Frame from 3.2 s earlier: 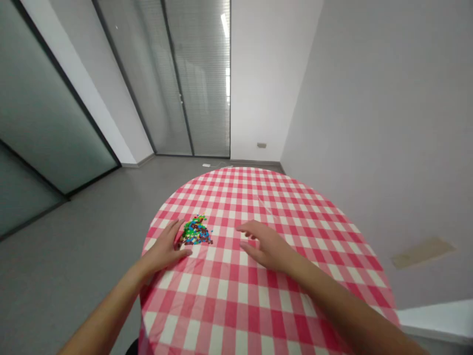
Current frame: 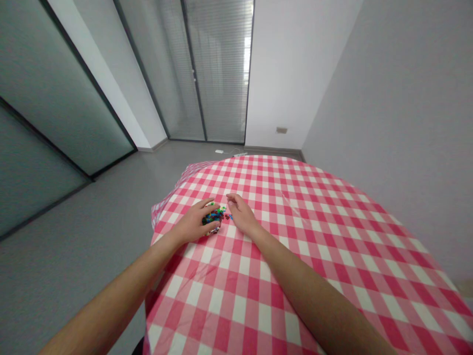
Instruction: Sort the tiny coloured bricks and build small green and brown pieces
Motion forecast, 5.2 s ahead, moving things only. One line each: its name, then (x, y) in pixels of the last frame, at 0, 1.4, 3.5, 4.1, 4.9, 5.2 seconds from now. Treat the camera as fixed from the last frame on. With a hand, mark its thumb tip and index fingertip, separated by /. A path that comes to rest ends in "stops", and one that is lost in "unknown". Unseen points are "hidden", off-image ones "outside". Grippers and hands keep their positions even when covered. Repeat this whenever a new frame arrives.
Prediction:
pile of tiny coloured bricks: (214, 217) (220, 218) (212, 217) (204, 219) stops
left hand: (218, 222)/(220, 207) (230, 222)/(231, 216) (223, 222)/(217, 202) (261, 287)/(261, 250) unknown
right hand: (228, 201)/(224, 196) (245, 189)/(246, 188) (341, 232)/(335, 221) (318, 285)/(311, 255) unknown

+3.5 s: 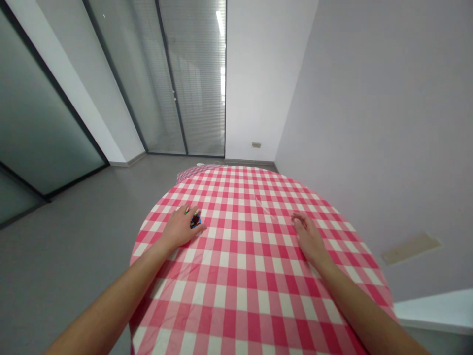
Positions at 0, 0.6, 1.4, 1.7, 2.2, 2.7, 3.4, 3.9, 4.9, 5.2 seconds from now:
left hand: (204, 224)/(198, 207) (238, 273)/(237, 243) unknown
right hand: (295, 219)/(292, 213) (282, 264)/(277, 243) unknown

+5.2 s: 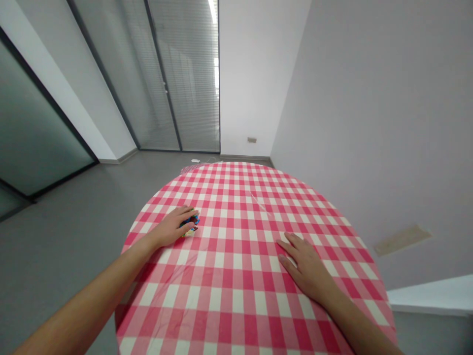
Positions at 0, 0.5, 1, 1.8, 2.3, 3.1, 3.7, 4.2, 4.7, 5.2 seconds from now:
pile of tiny coloured bricks: (189, 223) (202, 229) (209, 235) (205, 240) (217, 244) (239, 242) (238, 246) (238, 245) (244, 243) (242, 245)
left hand: (194, 223)/(199, 212) (206, 225)/(211, 218) (202, 215)/(216, 205) (181, 219)/(195, 211) (197, 216)/(213, 212) (217, 209)/(225, 203) (210, 207)/(217, 203) (222, 218)/(236, 214) (230, 235)/(229, 239) (221, 263)/(219, 266)
right hand: (282, 255)/(277, 242) (282, 255)/(277, 242) (282, 255)/(277, 242) (204, 226)/(201, 220) (215, 229)/(211, 229) (246, 213)/(240, 221) (242, 227)/(235, 221) (241, 231)/(232, 228) (257, 211)/(249, 219) (256, 210)/(250, 220)

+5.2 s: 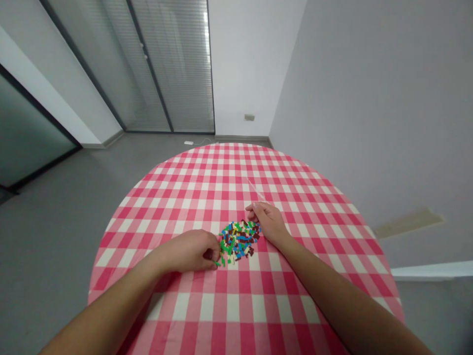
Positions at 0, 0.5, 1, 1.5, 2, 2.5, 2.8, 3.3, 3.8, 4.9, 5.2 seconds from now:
small flat green brick: (217, 263) (218, 212) (235, 214) (236, 217) (207, 191) (208, 195) (208, 195) (208, 197) (211, 193) stops
left hand: (213, 264)/(211, 268) (217, 214)/(215, 219) (234, 214)/(237, 216) (237, 220)/(240, 218) (207, 193)/(208, 191) (205, 196)/(209, 195) (205, 195)/(209, 194) (214, 212)/(213, 202) (214, 210)/(212, 196) stops
right hand: (254, 202)/(247, 212) (255, 201)/(248, 210) (241, 215)/(238, 208) (240, 216)/(236, 216) (246, 212)/(240, 211) stops

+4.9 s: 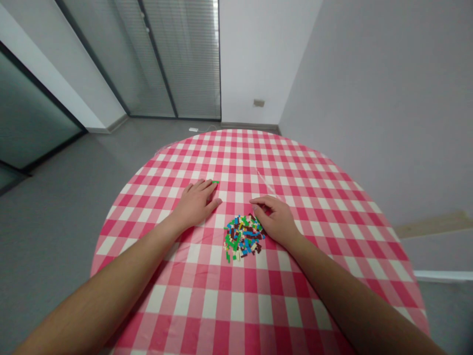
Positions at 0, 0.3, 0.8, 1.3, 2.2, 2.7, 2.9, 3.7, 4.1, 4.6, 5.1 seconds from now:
small flat green brick: hidden hidden hidden hidden hidden (247, 214) (243, 214) (224, 196) (214, 189) (213, 190) (215, 186)
left hand: (220, 199)/(218, 184) (220, 199)/(218, 185) (227, 206)/(234, 203) (235, 222)/(238, 224) (235, 222)/(239, 224) (239, 215)/(241, 215) (241, 217)/(242, 218) (223, 197)/(224, 199) (212, 188)/(215, 188) (213, 198)/(215, 198) (216, 197)/(216, 195)
right hand: (255, 206)/(249, 203) (254, 206)/(249, 203) (254, 209)/(247, 208) (252, 223)/(240, 219) (245, 225)/(243, 225) (246, 215)/(249, 218) (248, 215)/(247, 218) (250, 213)/(249, 214) (254, 210)/(250, 207) stops

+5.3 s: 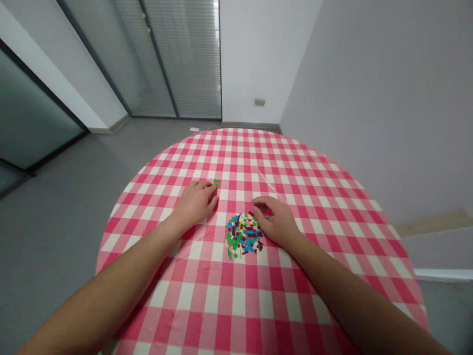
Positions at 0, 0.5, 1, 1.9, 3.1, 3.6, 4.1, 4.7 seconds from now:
small flat green brick: hidden hidden hidden hidden (230, 238) (216, 191) (213, 188) (210, 186)
left hand: (217, 196)/(217, 192) (218, 196)/(219, 190) (218, 196)/(218, 188) (221, 197)/(223, 196) (234, 242)/(236, 247) (215, 192)/(218, 192) (211, 190)/(214, 190) (210, 186)/(211, 188)
right hand: (255, 208)/(251, 204) (255, 208)/(251, 203) (258, 204)/(256, 203) (267, 216)/(254, 213) (258, 209)/(253, 209) stops

